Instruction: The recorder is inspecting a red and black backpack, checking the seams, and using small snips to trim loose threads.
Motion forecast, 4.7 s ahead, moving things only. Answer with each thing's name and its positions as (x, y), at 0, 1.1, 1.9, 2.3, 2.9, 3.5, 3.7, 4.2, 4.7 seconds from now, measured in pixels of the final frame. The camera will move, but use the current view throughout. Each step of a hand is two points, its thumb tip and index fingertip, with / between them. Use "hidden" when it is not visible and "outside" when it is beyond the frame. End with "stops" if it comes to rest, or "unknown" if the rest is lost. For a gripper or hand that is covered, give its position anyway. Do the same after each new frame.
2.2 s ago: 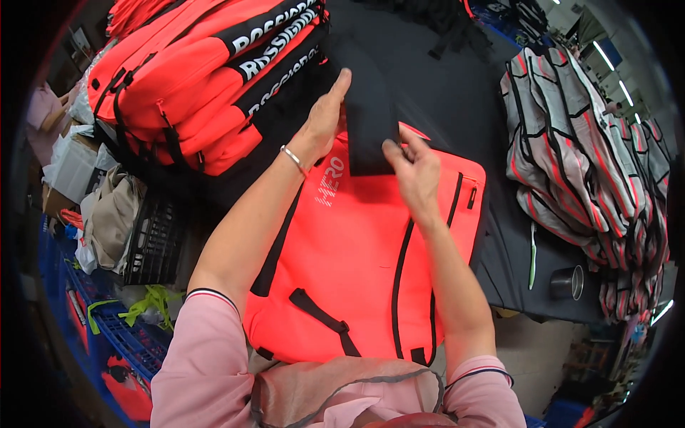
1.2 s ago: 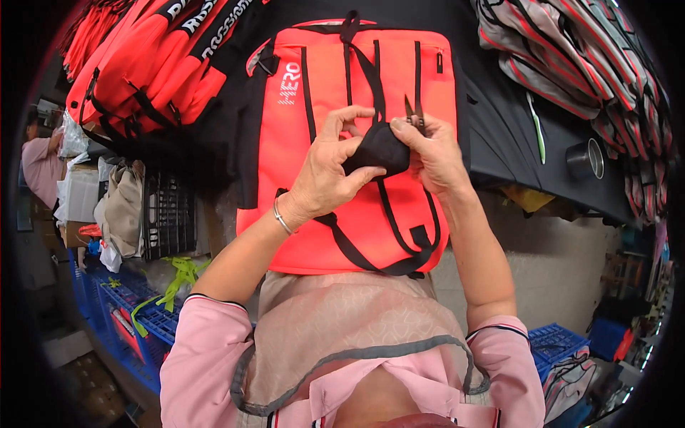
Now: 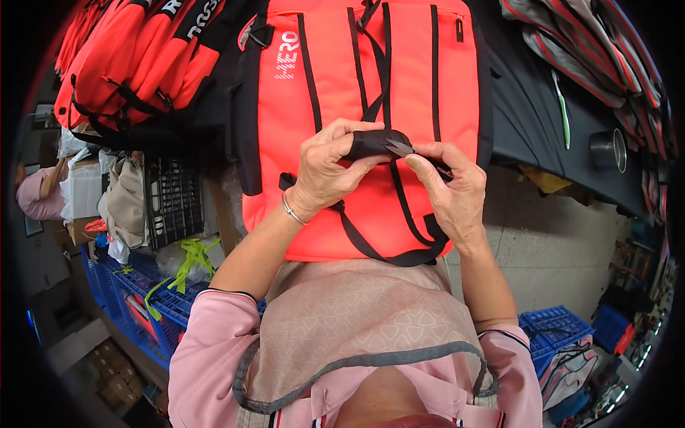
small thread snips with orange cord: (417, 156) (461, 184) (470, 240) (431, 174) (453, 173) (404, 191) (431, 194) (450, 181) (429, 197)
left hand: (382, 157)/(384, 139) (339, 219)/(328, 208) (378, 182)/(383, 182) (390, 233)/(394, 197) (380, 202)/(379, 187) (377, 198)/(372, 190) (378, 199)/(375, 190) (378, 199)/(377, 182) (381, 202)/(380, 184)
right hand: (411, 159)/(416, 152) (431, 179)/(444, 154) (455, 247)/(459, 222) (404, 176)/(410, 173) (432, 165)/(437, 174) (415, 190)/(411, 180) (411, 205)/(416, 199) (437, 184)/(449, 164) (423, 206)/(438, 192)

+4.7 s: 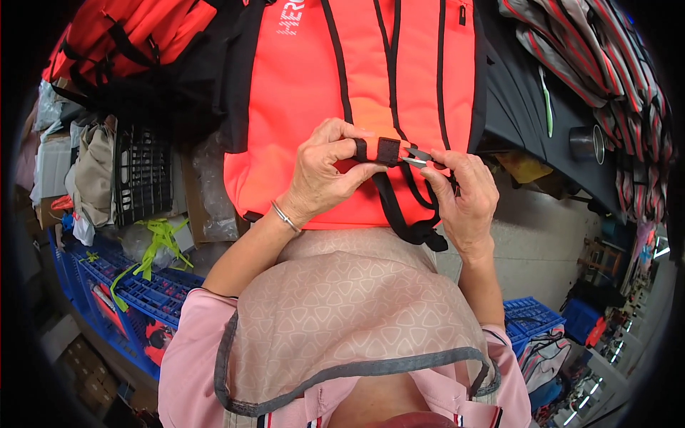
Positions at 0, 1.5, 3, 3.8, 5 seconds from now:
small thread snips with orange cord: (428, 162) (417, 151) (420, 162) stops
left hand: (377, 168)/(378, 148) (373, 175)/(377, 154) stops
right hand: (422, 171)/(438, 157) (410, 156)/(412, 144) (417, 168)/(429, 154) stops

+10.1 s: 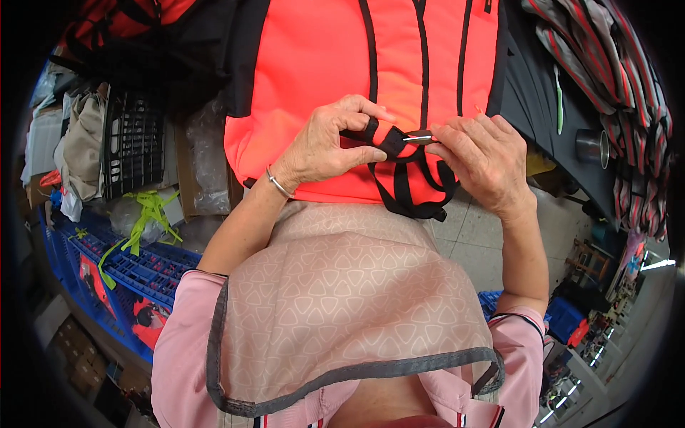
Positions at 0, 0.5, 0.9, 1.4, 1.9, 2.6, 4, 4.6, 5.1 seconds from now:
small thread snips with orange cord: (428, 138) (418, 136) (440, 125) (423, 142) (437, 169) (437, 159) (429, 140) (425, 131) (420, 133)
left hand: (381, 159)/(390, 136) (383, 162)/(392, 143) (384, 158)/(392, 135) (383, 155)/(390, 137) (381, 156)/(393, 136) (379, 152)/(388, 133) (377, 151)/(384, 134) (377, 153)/(378, 141) (376, 155)/(377, 144)
right hand: (434, 148)/(442, 130) (421, 145)/(420, 129) (437, 135)/(438, 117) (418, 147)/(419, 127) (436, 172)/(432, 160) (419, 155)/(420, 156) (426, 148)/(441, 133) (424, 140)/(432, 125) (418, 141)/(427, 128)

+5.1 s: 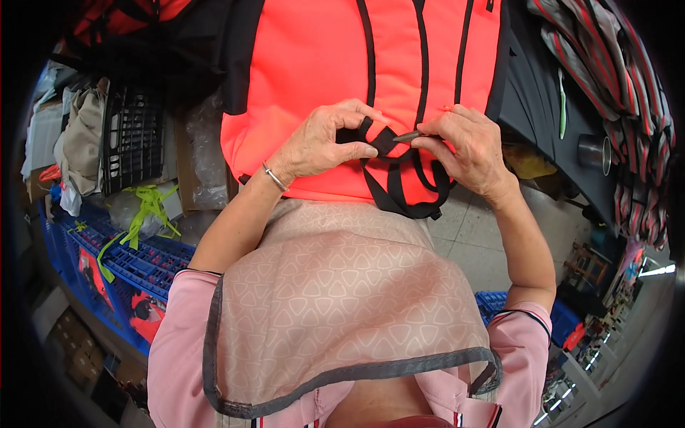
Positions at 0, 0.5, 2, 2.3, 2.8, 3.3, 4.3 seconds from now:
red and black HERO backpack: (369, 48) (368, 50) (369, 49) (369, 50) (368, 51) (372, 50) (386, 57)
small thread snips with orange cord: (417, 135) (427, 137) (433, 149) (424, 149) (418, 144) (448, 145) (436, 146)
left hand: (372, 156)/(374, 145) (373, 156)/(381, 138) (376, 154)/(384, 134) (376, 155)/(386, 135) (371, 156)/(381, 140) (386, 151)/(396, 129) (389, 117)/(407, 102)
right hand: (415, 143)/(425, 130) (423, 148)/(436, 132) (426, 158)/(440, 142) (417, 161)/(431, 144) (417, 152)/(430, 143) (414, 158)/(437, 121) (417, 140)/(445, 104)

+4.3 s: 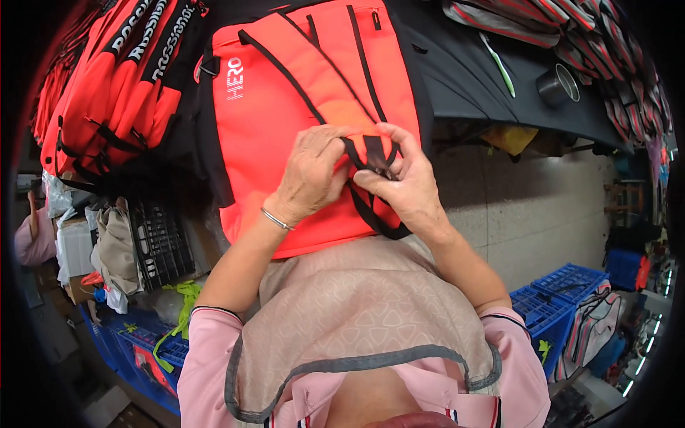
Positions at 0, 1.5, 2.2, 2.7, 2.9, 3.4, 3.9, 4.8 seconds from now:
small thread snips with orange cord: (383, 171) (350, 141) (425, 85) (456, 45) (454, 51) stops
green and white toothbrush: (499, 65) (499, 65) (499, 65) (499, 65) (499, 65) (490, 61) (484, 65) (509, 59)
left hand: (338, 166)/(343, 148) (322, 167)/(323, 145) (233, 95)/(245, 66) (314, 67)/(306, 32) (310, 65)/(303, 33) (311, 66)/(302, 33) (318, 67)/(307, 35) (300, 102)/(299, 81)
right hand: (358, 175)/(376, 133) (349, 142)/(361, 138) (411, 84)/(423, 76) (449, 52)/(462, 40) (460, 47)/(464, 38) (497, 80)/(500, 73) (493, 82)/(496, 78) (509, 77)/(515, 75)

